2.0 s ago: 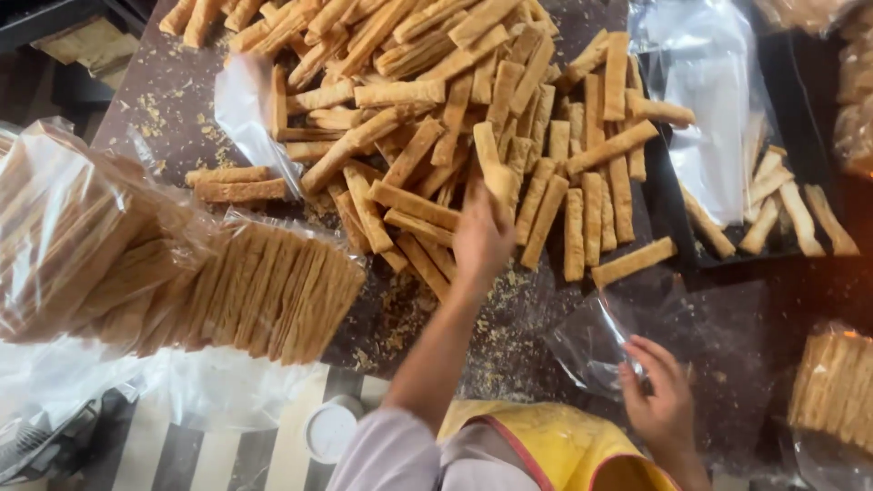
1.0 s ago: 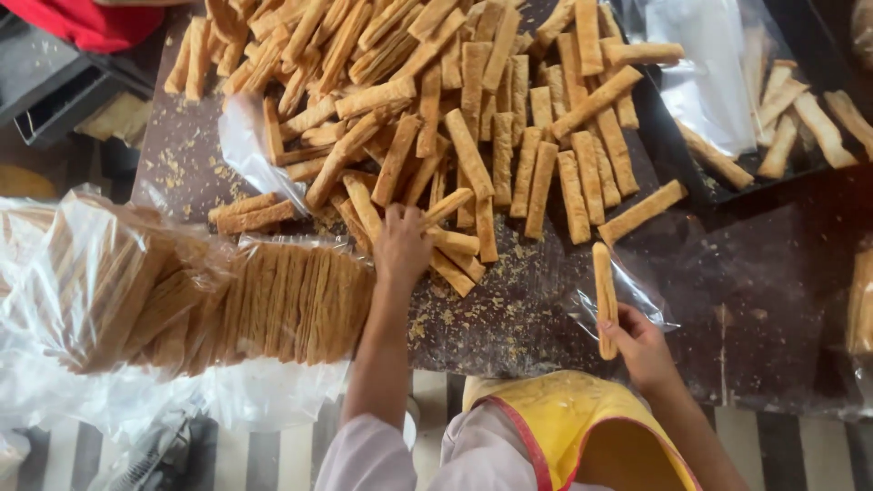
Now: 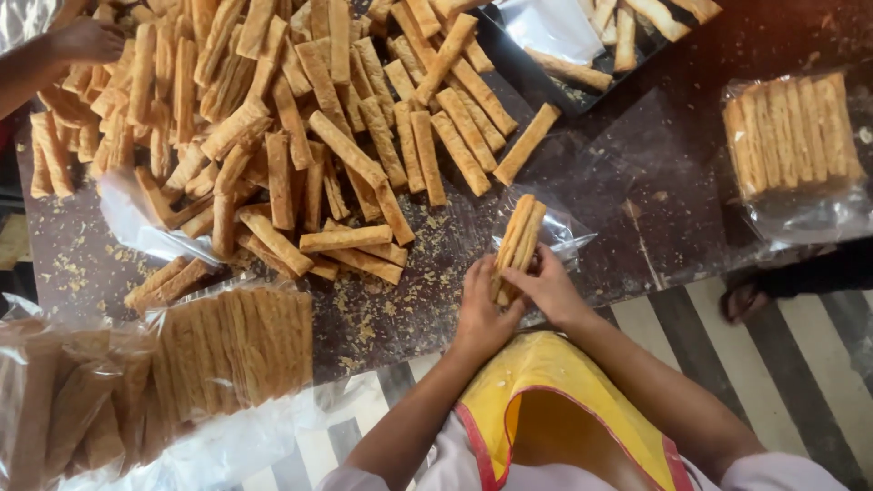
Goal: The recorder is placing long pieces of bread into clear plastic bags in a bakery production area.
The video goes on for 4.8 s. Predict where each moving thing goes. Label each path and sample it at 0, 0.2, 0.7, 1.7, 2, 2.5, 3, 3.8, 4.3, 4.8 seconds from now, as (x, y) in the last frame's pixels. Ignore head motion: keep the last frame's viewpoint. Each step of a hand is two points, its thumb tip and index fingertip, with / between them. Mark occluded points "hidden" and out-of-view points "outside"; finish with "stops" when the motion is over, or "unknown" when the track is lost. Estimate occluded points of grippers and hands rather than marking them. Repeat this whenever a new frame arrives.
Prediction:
clear plastic bag: (552, 229) (552, 229) (539, 228) (587, 213) (566, 210) (559, 225) stops
small bundle of breadsticks: (517, 247) (501, 249) (512, 277) (559, 195) (533, 189) (539, 196) stops
small bundle of breadsticks: hidden hidden hidden hidden hidden (380, 168) (381, 184) (483, 233) (461, 257) (478, 309)
left hand: (519, 296)/(489, 257) (502, 288)/(476, 253) (504, 310)/(486, 277) (539, 272)/(541, 245) (521, 261)/(517, 244) (385, 215)/(378, 203) (362, 212)/(346, 189) (473, 264)/(466, 240) (463, 295)/(438, 263) (467, 339)/(457, 306)
right hand: (507, 270)/(514, 244) (504, 278)/(510, 247) (548, 249)/(549, 241) (565, 222)/(579, 195) (549, 225)/(563, 188) (481, 223)/(478, 196) (410, 221)/(397, 211) (488, 242)/(485, 227) (501, 281)/(507, 258) (522, 289)/(527, 287)

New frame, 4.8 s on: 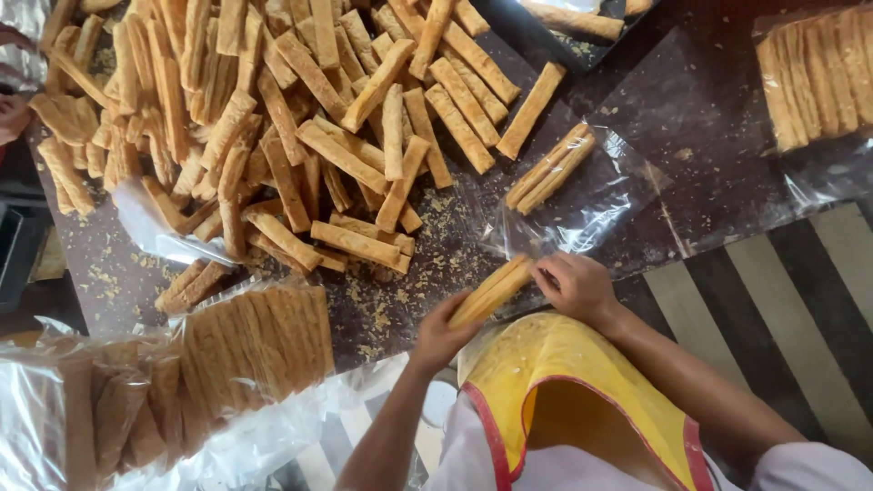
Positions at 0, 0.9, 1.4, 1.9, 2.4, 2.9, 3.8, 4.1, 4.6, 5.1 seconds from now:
clear plastic bag: (573, 198) (611, 181) (605, 191) (577, 217) (569, 217) (570, 219) (570, 219) (570, 219) (570, 225) (559, 228)
small bundle of breadsticks: (550, 168) (584, 155) (588, 166) (555, 187) (548, 193) stops
small bundle of breadsticks: (491, 292) (621, 190) (637, 196) (615, 224) (596, 241) stops
bundle of breadsticks: hidden hidden hidden hidden hidden (238, 236) (376, 135) (366, 142) (455, 326) (507, 284)
left hand: (481, 323)/(470, 290) (612, 226)/(597, 191) (612, 221)/(609, 191) (571, 270)/(575, 248) (375, 241)/(320, 251) (299, 244)/(255, 233) (412, 164)/(372, 121) (404, 170)/(356, 132) (460, 362)/(446, 329) (509, 315)/(506, 286)
right hand: (535, 270)/(540, 267) (582, 263)/(580, 255) (566, 273)/(563, 262) (568, 218)/(571, 185) (560, 225)/(564, 187) (560, 230)/(565, 193) (563, 231)/(569, 194) (560, 226)/(566, 189) (561, 222)/(565, 189) (554, 227)/(559, 193)

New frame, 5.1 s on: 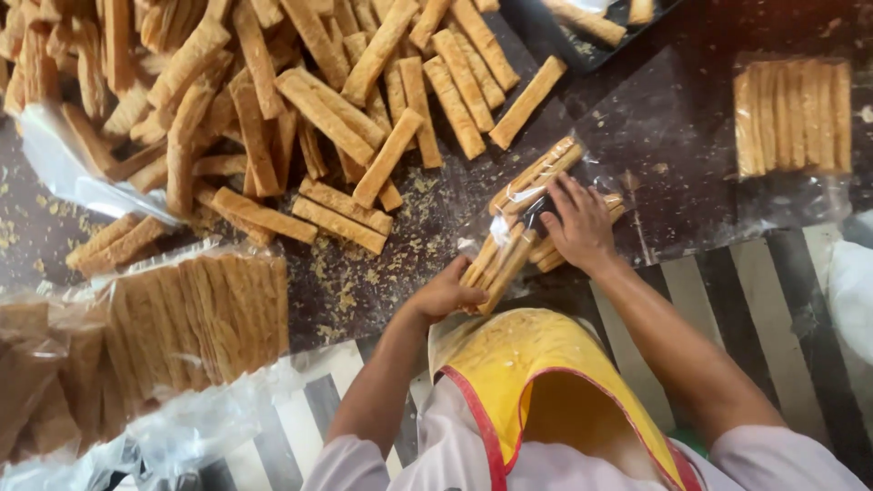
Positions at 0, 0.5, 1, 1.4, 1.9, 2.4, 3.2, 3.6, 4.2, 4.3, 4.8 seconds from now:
clear plastic bag: (546, 215) (554, 215) (549, 215) (562, 206) (581, 199) (666, 143) (840, 127) stops
small bundle of breadsticks: (537, 177) (537, 177) (537, 177) (551, 181) (568, 167) (652, 107) (849, 66) hidden hidden hidden hidden
small bundle of breadsticks: (578, 233) (578, 233) (578, 233) (588, 227) (601, 228) (685, 181) (871, 137) hidden hidden hidden hidden
bundle of breadsticks: (496, 263) (505, 245) (514, 236) (575, 203) (603, 193) (694, 139) (860, 103) hidden hidden hidden hidden
clear plastic bag: hidden hidden hidden hidden hidden hidden hidden outside (669, 157) (672, 169) (644, 226)
left hand: (486, 297)/(484, 268) (483, 276)/(477, 233) (497, 278)/(474, 245) (536, 263)/(518, 225) (521, 228)/(505, 220) (565, 176)/(568, 168) (575, 212)/(573, 210) (531, 269)/(524, 270) (667, 202)/(664, 190) (656, 194)/(648, 190) (641, 254)/(631, 245)
right hand: (543, 213)/(552, 179) (532, 227)/(532, 192) (530, 231)/(530, 195) (532, 238)/(536, 196) (561, 233)/(554, 195) (737, 231)/(734, 212) (658, 48)/(657, 30) outside (658, 215)/(656, 207) (679, 201)/(669, 191) (659, 224)/(679, 228)

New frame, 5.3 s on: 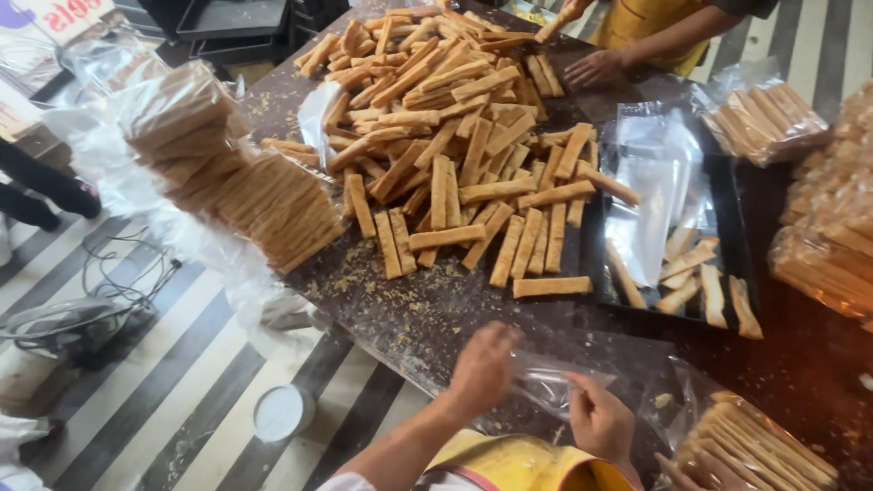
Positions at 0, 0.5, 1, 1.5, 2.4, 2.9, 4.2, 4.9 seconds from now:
clear plastic bag: (557, 383) (528, 368) (528, 291) (526, 329) stops
small bundle of breadsticks: hidden hidden hidden (440, 85) (479, 277) (476, 293) (469, 275) (459, 303)
left hand: (518, 372)/(521, 342) (531, 409)/(526, 400) (447, 159)/(447, 145) (454, 94)/(458, 89) (418, 115)/(419, 101) (404, 184)/(405, 175) (431, 249)/(439, 246) (435, 338)/(432, 297)
right hand: (572, 387)/(565, 373) (557, 355)/(556, 344) (515, 317)/(520, 310) (505, 325)/(524, 315) (485, 282)/(484, 275) (477, 295)/(478, 294) (464, 280)/(469, 277) (447, 323)/(469, 314)

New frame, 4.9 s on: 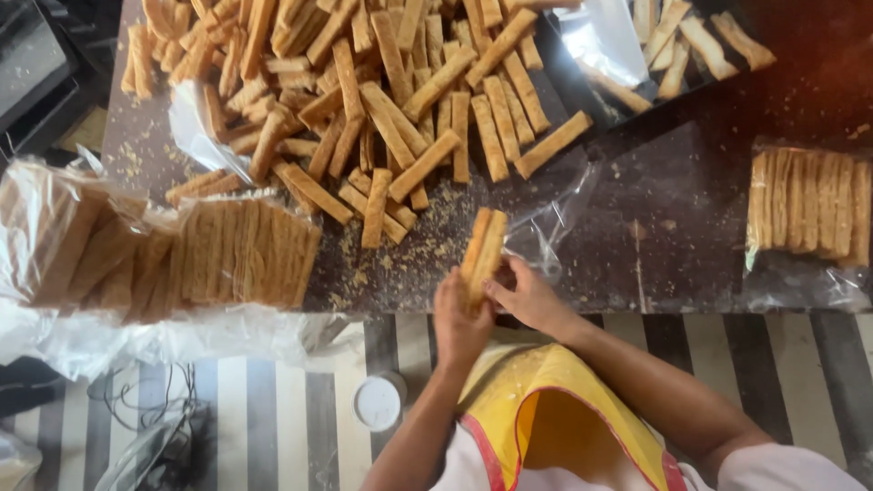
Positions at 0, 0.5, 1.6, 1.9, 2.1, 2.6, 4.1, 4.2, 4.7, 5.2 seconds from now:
clear plastic bag: (552, 225) (547, 243) (599, 241) (604, 244) (590, 249) (581, 248) (575, 254) stops
small bundle of breadsticks: (482, 256) (509, 305) (585, 226) (576, 229) (578, 228) (564, 239) (555, 225) stops
thick bundle of breadsticks: hidden hidden hidden hidden hidden hidden (476, 174) (469, 190) (459, 238) (454, 238)
left hand: (486, 303)/(453, 270) (509, 337)/(484, 310) (586, 253)/(582, 238) (570, 242)/(575, 243) (567, 238)/(565, 220) (561, 298)/(565, 284) (479, 192)/(471, 181) (475, 206)/(468, 195) (453, 258)/(440, 248) (455, 267)/(441, 256)
right hand: (487, 283)/(496, 258) (541, 272)/(545, 266) (585, 312)/(578, 295) (585, 315)/(577, 295) (582, 328)/(569, 311) (576, 260)/(586, 233) (481, 168)/(495, 168) (476, 184)/(491, 182) (479, 232)/(484, 228) (454, 248)/(462, 235)

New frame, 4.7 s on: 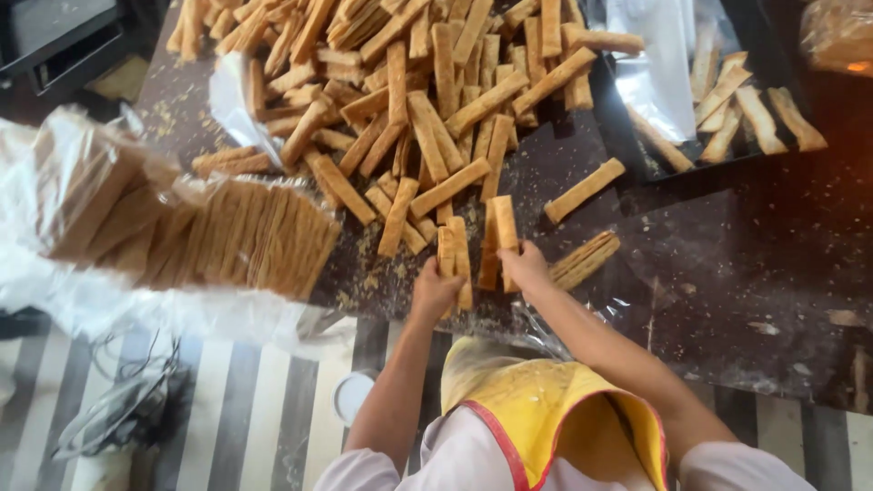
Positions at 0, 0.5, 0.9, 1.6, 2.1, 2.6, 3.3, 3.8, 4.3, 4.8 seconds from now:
thick bundle of breadsticks: (477, 254) (472, 256) (465, 253) (451, 255) (451, 261) (443, 255) (473, 264) (481, 258) (463, 273) (493, 347)
left hand: (467, 275)/(456, 261) (468, 285)/(456, 270) (456, 265)/(442, 247) (446, 295)/(425, 264) (441, 290)/(438, 263) (445, 287)/(433, 256) (459, 285)/(446, 265) (486, 302)/(449, 260) (455, 314)/(447, 281) (460, 375)/(465, 328)
right hand: (498, 251)/(504, 247) (471, 266)/(481, 254) (471, 263)/(468, 258) (449, 264)/(451, 258) (449, 261)/(457, 258) (481, 246)/(510, 237) (478, 271)/(477, 255) (474, 266)/(481, 256) (493, 297)/(497, 280) (554, 346)/(563, 332)

